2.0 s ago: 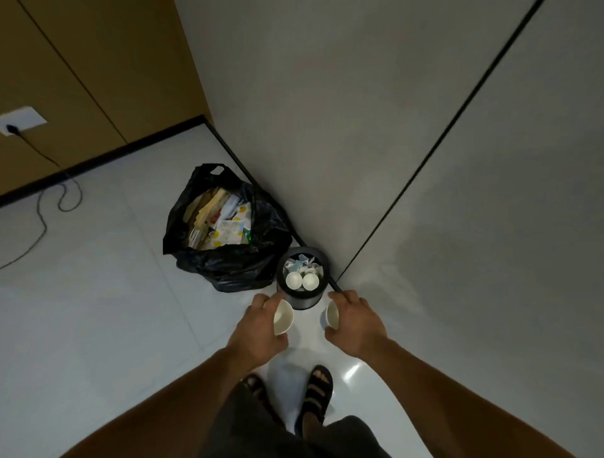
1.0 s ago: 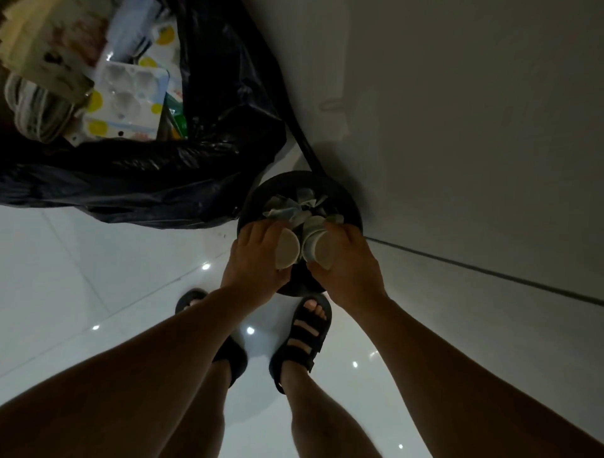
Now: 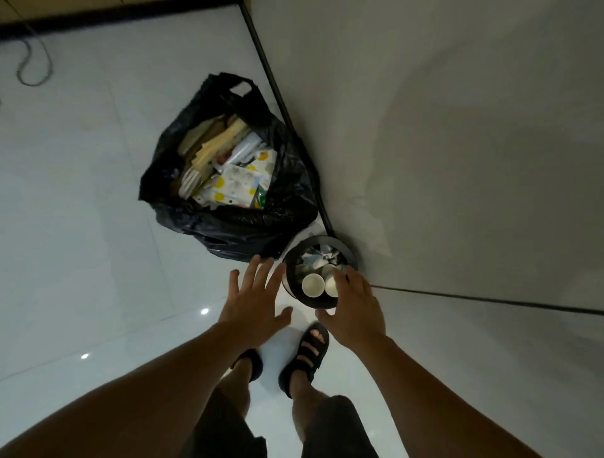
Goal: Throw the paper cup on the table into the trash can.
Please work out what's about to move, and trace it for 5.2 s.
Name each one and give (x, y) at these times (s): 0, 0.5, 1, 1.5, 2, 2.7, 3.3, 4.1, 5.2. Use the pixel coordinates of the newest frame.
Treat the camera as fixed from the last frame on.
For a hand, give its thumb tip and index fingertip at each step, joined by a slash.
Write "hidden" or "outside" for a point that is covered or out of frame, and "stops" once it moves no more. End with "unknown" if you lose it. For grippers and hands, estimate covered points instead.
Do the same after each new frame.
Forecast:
left hand: (293, 305)/(280, 260) outside/(118, 406) unknown
right hand: (313, 308)/(333, 266) outside/(245, 356) outside unknown

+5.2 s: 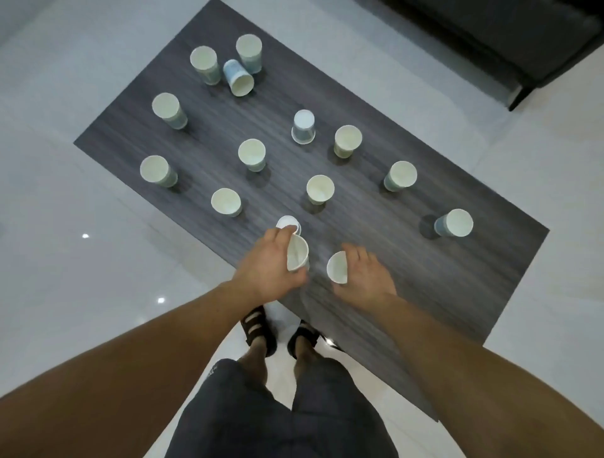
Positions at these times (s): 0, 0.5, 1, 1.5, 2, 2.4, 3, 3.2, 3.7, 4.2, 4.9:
blue and white paper cup: (297, 253) (328, 269) outside outside hidden hidden outside outside outside outside outside
blue and white paper cup: (338, 267) (391, 310) outside outside outside hidden outside outside outside outside outside
left hand: (308, 265)/(294, 223) (322, 294)/(341, 240) outside outside unknown
right hand: (334, 282)/(343, 248) (376, 331)/(404, 291) outside outside unknown

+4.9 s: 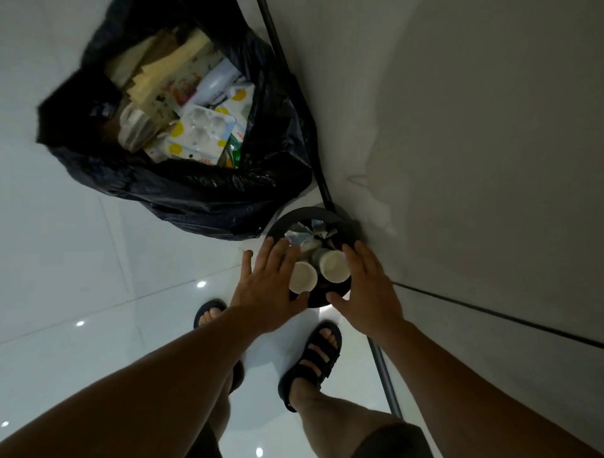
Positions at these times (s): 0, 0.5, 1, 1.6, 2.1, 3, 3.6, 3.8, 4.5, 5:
left hand: (309, 292)/(294, 243) (12, 385)/outside unknown
right hand: (325, 291)/(347, 242) (170, 439)/(229, 214) unknown

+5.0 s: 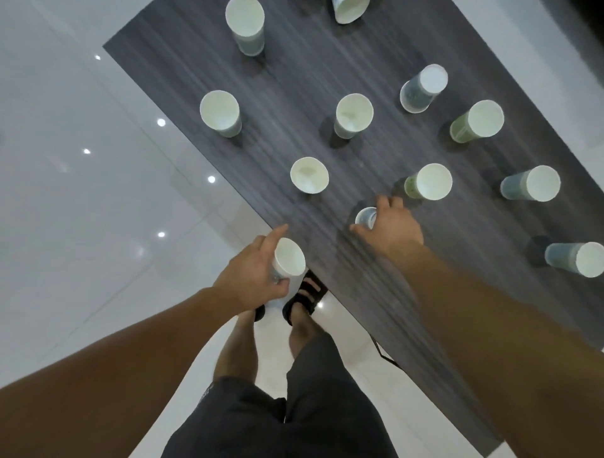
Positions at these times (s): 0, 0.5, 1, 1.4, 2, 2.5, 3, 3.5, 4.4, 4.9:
blue and white paper cup: (287, 259) (346, 239) (473, 281) outside outside outside outside outside outside outside
blue and white paper cup: (367, 219) (402, 235) outside outside outside outside outside outside outside outside
left hand: (290, 283)/(284, 225) (352, 271)/(355, 203) (450, 333)/(544, 235) outside outside outside outside outside outside outside
right hand: (354, 225)/(380, 204) (393, 242)/(418, 208) (576, 352)/outside outside outside outside outside outside outside outside

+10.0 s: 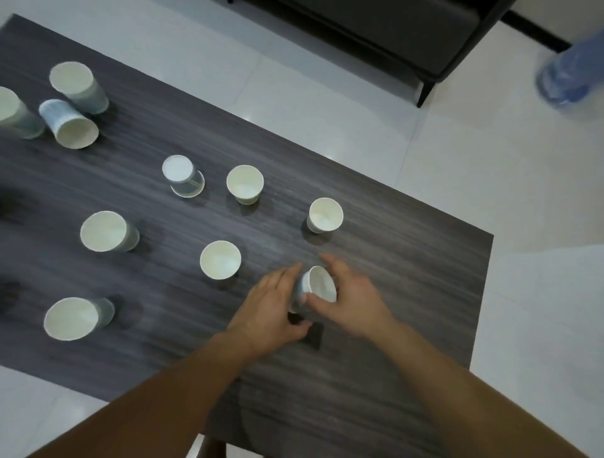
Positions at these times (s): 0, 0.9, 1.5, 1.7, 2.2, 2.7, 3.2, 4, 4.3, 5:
blue and white paper cup: (314, 287) (257, 293) (377, 341) outside hidden hidden hidden hidden hidden outside
blue and white paper cup: (325, 216) (314, 271) (474, 434) outside hidden hidden hidden hidden hidden outside
left hand: (312, 319)/(301, 260) (262, 323)/(251, 261) outside/(441, 311) outside unknown
right hand: (302, 297)/(321, 253) (304, 284)/(318, 247) outside/(511, 399) outside unknown

